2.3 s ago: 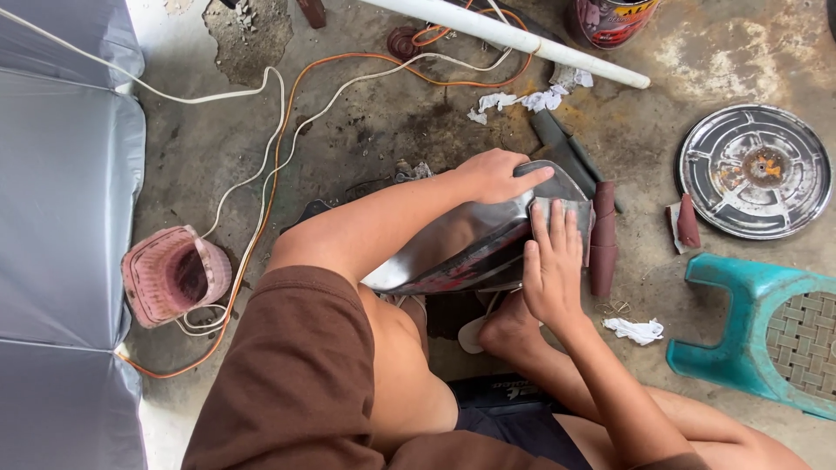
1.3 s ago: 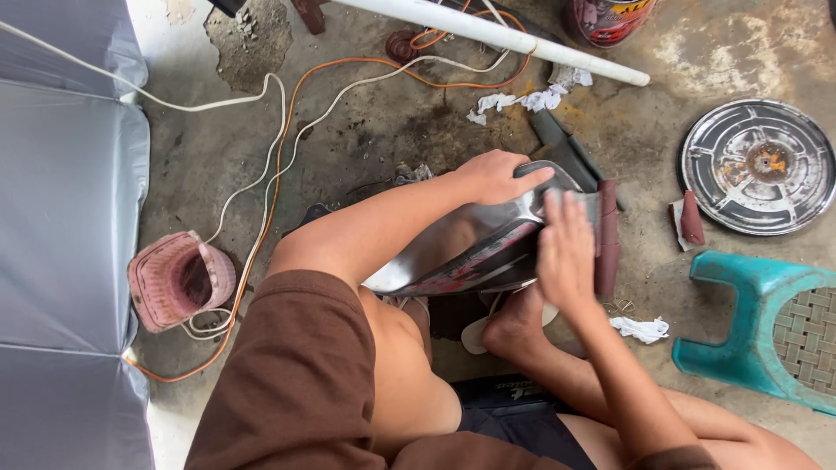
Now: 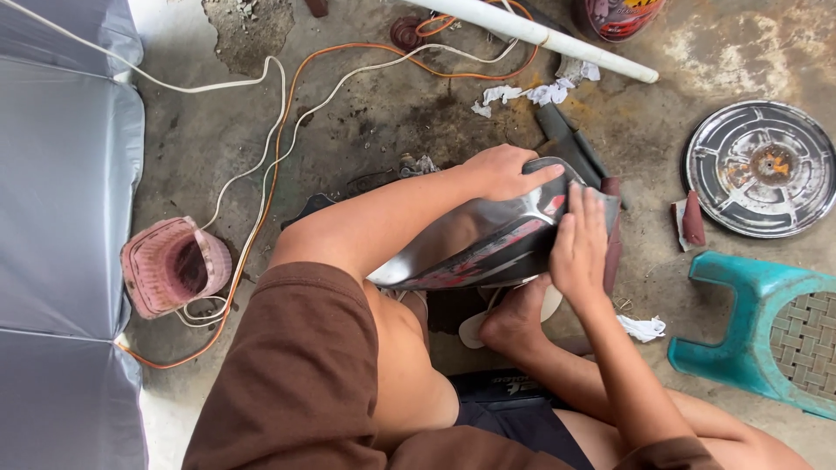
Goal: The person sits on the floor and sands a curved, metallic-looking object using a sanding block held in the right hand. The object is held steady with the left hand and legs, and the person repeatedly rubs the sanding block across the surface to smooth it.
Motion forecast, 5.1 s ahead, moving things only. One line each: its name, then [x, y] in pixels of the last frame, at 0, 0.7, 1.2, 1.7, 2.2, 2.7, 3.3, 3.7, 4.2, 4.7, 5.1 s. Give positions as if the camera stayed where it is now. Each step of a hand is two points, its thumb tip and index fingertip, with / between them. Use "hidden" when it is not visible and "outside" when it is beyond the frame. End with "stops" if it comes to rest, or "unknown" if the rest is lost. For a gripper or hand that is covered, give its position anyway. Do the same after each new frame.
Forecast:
gray sandpaper piece: [597, 214] [592, 217] [587, 213] [583, 225] [598, 213] [584, 222] [576, 217] [585, 208] [581, 219] [599, 212] [594, 219]
right hand: [568, 221]/[571, 186] [552, 228]/[567, 195] [534, 228]/[560, 190] [520, 249]/[553, 207] [556, 221]/[574, 188] [531, 242]/[556, 203] [537, 242]/[539, 204] [557, 223]/[557, 187] [542, 241]/[547, 202] [574, 217]/[572, 185] [563, 227]/[567, 194]

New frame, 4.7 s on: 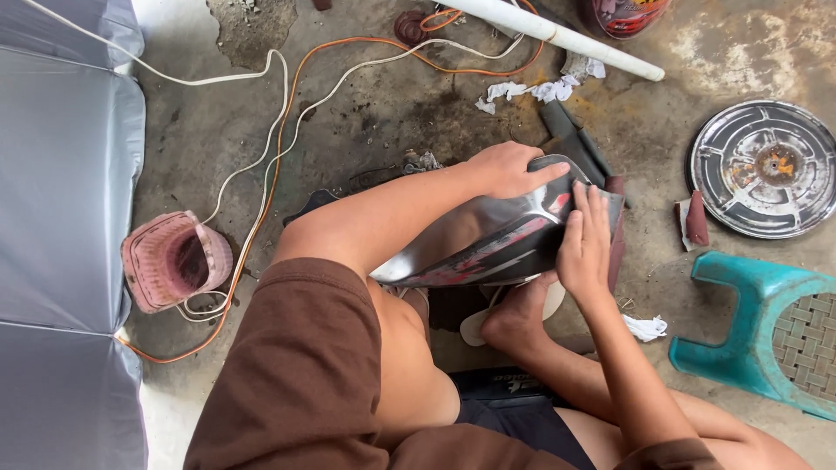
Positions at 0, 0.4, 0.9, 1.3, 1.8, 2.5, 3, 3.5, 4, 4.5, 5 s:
gray sandpaper piece: [601, 211] [596, 218] [588, 210] [601, 212] [583, 219] [583, 212] [593, 216] [592, 207] [586, 220] [598, 212] [586, 223]
right hand: [576, 216]/[574, 184] [565, 226]/[569, 193] [561, 223]/[562, 188] [574, 218]/[576, 185] [545, 241]/[548, 202] [547, 234]/[550, 196] [558, 227]/[565, 193] [565, 220]/[565, 184] [542, 239]/[550, 199] [560, 222]/[572, 185] [521, 247]/[557, 201]

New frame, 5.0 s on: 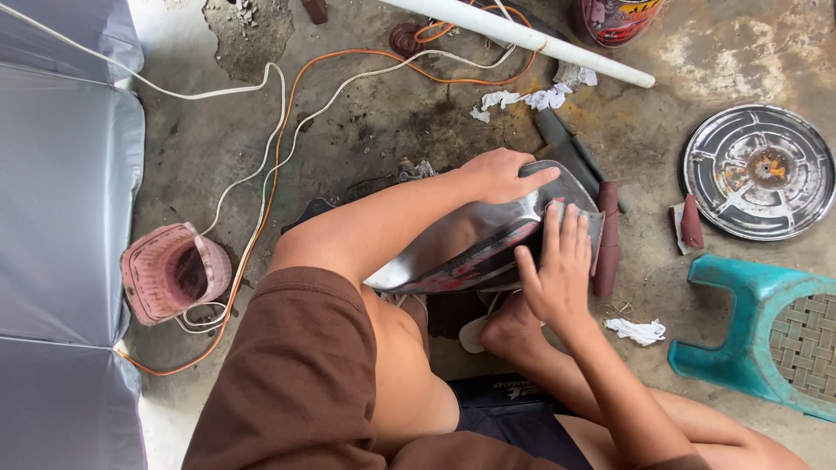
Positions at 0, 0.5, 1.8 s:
right hand: [516, 251]/[551, 206] [554, 229]/[571, 194] [550, 235]/[556, 198]

